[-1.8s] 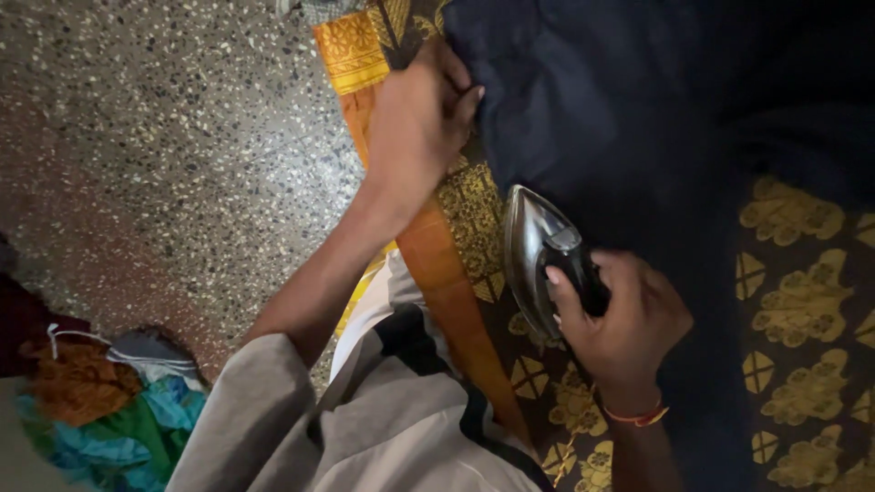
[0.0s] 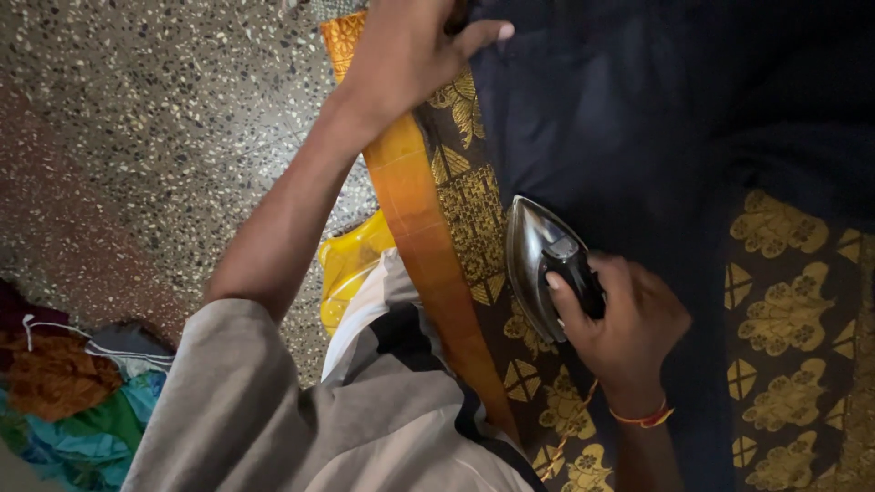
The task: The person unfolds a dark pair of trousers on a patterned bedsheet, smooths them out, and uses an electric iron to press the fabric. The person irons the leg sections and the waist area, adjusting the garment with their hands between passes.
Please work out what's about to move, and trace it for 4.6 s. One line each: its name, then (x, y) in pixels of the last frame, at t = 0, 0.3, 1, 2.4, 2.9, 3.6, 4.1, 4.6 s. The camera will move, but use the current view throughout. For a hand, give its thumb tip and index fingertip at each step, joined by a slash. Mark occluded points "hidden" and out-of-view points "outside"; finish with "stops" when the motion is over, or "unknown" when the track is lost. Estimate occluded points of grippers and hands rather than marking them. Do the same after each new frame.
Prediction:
steel electric iron with black handle: (554, 271) (555, 268) (551, 262) (534, 207) (526, 172) (559, 246) (582, 277) (568, 226)
dark navy trousers: hidden (671, 166) (672, 168) (678, 184) (688, 188) (723, 154) (728, 167) (728, 167)
right hand: (553, 268)/(588, 262) (556, 267)/(590, 264) (547, 262)/(584, 256) (526, 183)/(567, 177) (521, 133)/(564, 116) (556, 236)/(584, 215) (583, 270)/(614, 270) (562, 209)/(604, 204)

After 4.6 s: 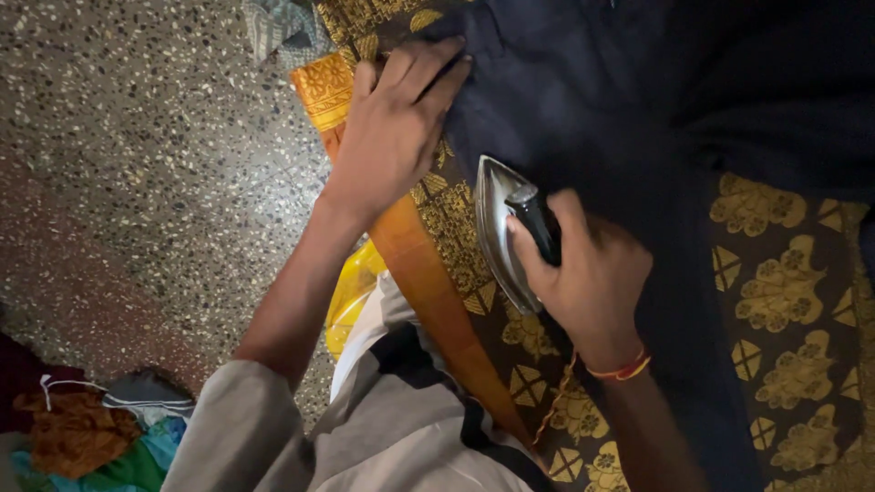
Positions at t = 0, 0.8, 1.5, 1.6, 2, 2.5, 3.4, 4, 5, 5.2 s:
steel electric iron with black handle: (520, 232) (505, 160) (510, 213) (525, 237) (528, 177) (531, 228) (538, 245) (561, 320) (600, 402) (617, 446)
left hand: (439, 112)/(462, 59) (407, 103)/(454, 55) (422, 97)/(451, 57) (440, 98)/(452, 55) (464, 133)/(450, 61) (522, 50)/(512, 2) (473, 173)/(465, 105) (480, 169)/(477, 96) (543, 217)/(559, 148) (546, 209)/(556, 139)
right hand: (512, 217)/(550, 209) (496, 124)/(535, 107) (505, 194)/(536, 167) (521, 221)/(551, 206) (527, 136)/(553, 151) (530, 199)/(556, 203) (545, 223)/(559, 229) (551, 322)/(580, 308) (595, 400)/(604, 398) (617, 449)/(630, 443)

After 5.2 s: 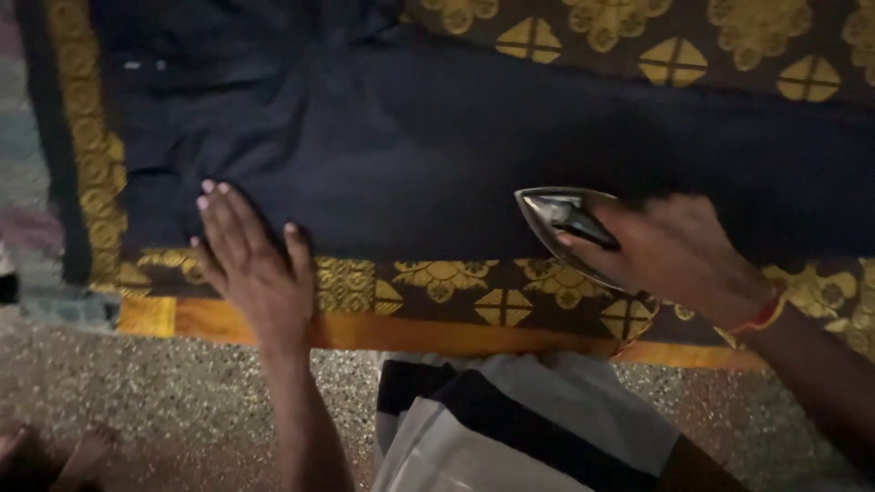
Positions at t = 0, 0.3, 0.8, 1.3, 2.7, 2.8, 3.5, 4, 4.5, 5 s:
steel electric iron with black handle: (577, 232) (712, 254) (782, 276) (808, 278) outside outside outside (786, 171) (739, 172) (823, 166)
left hand: (287, 221)/(224, 186) (357, 190)/(305, 140) (657, 226)/(689, 166) (817, 88)/outside (777, 251)/(834, 179) (781, 248)/(838, 179) (813, 265)/(871, 203) (585, 221)/(611, 191) (531, 218)/(551, 183) (596, 240)/(624, 194)
right hand: (572, 239)/(589, 211) (714, 245)/(738, 238) (812, 253)/(817, 278) (860, 263)/(852, 267) outside outside outside (783, 218)/(792, 185) (738, 213)/(735, 177) (837, 220)/(858, 174)

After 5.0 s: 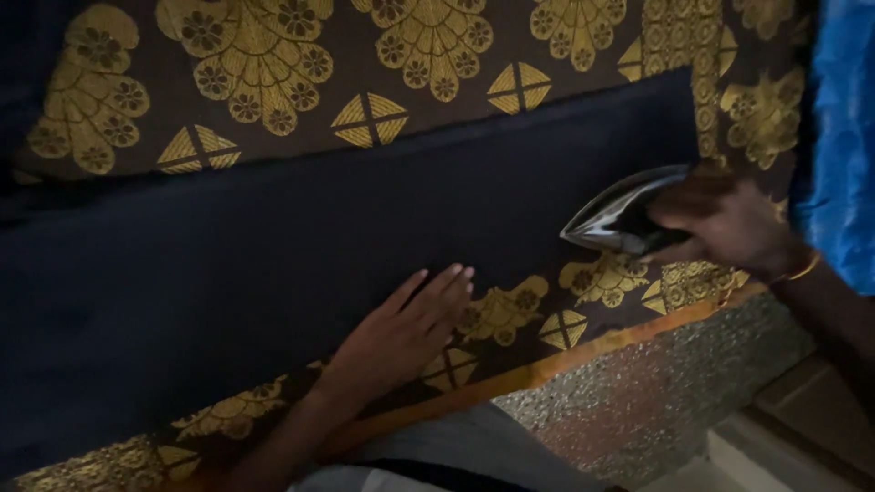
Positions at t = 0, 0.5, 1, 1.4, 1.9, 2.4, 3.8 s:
steel electric iron with black handle: (632, 215) (593, 232) (557, 238) (532, 244) (505, 248) (492, 255) (595, 259)
left hand: (453, 338)/(470, 288) (430, 329)/(438, 277) (419, 329)/(425, 275) (405, 330)/(402, 272) (385, 333)/(375, 273) (374, 334)/(355, 275) (425, 325)/(426, 264)
right hand: (647, 265)/(657, 219) (594, 287)/(608, 240) (553, 294)/(574, 247) (525, 299)/(548, 257) (493, 302)/(519, 258) (484, 309)/(508, 262) (604, 265)/(619, 250)

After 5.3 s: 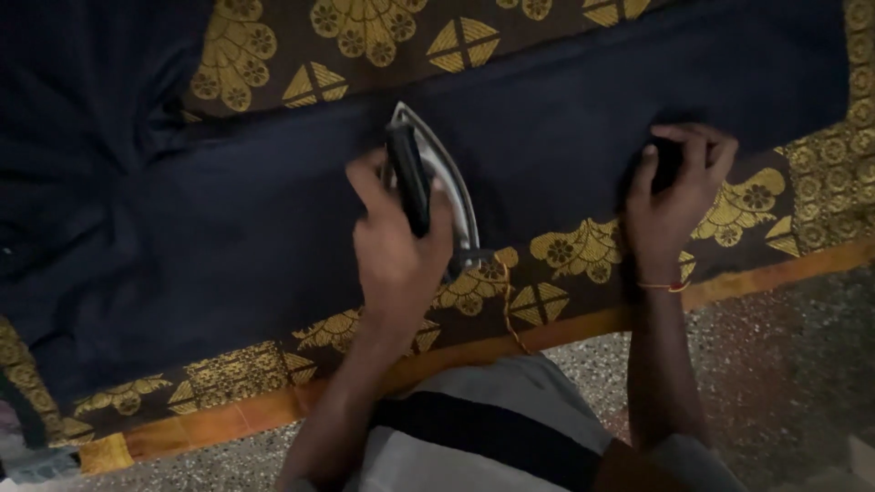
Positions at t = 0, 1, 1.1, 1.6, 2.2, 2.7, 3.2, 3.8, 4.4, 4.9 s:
steel electric iron with black handle: (428, 189) (431, 181) (428, 181) (418, 232) (374, 242) (347, 241) (339, 237) (363, 194) (414, 198) (690, 190)
dark navy trousers: (219, 191) (219, 191) (219, 191) (219, 191) (223, 192) (206, 193) (210, 200) (236, 194) (280, 178) (280, 178)
left hand: (437, 186)/(393, 159) (339, 215)/(331, 176) (339, 210)/(329, 161) (339, 217)/(310, 150) (264, 140)/(226, 134) (251, 125)/(220, 126) (258, 138)/(234, 127) (251, 140)/(254, 122) (312, 131)/(307, 92) (572, 206)/(596, 138)
right hand: (655, 153)/(654, 143) (432, 186)/(479, 126) (418, 170)/(456, 124) (415, 221)/(449, 203) (384, 258)/(372, 213) (354, 251)/(347, 214) (350, 251)/(340, 213) (352, 181)/(378, 155) (407, 181)/(437, 152) (713, 157)/(728, 158)

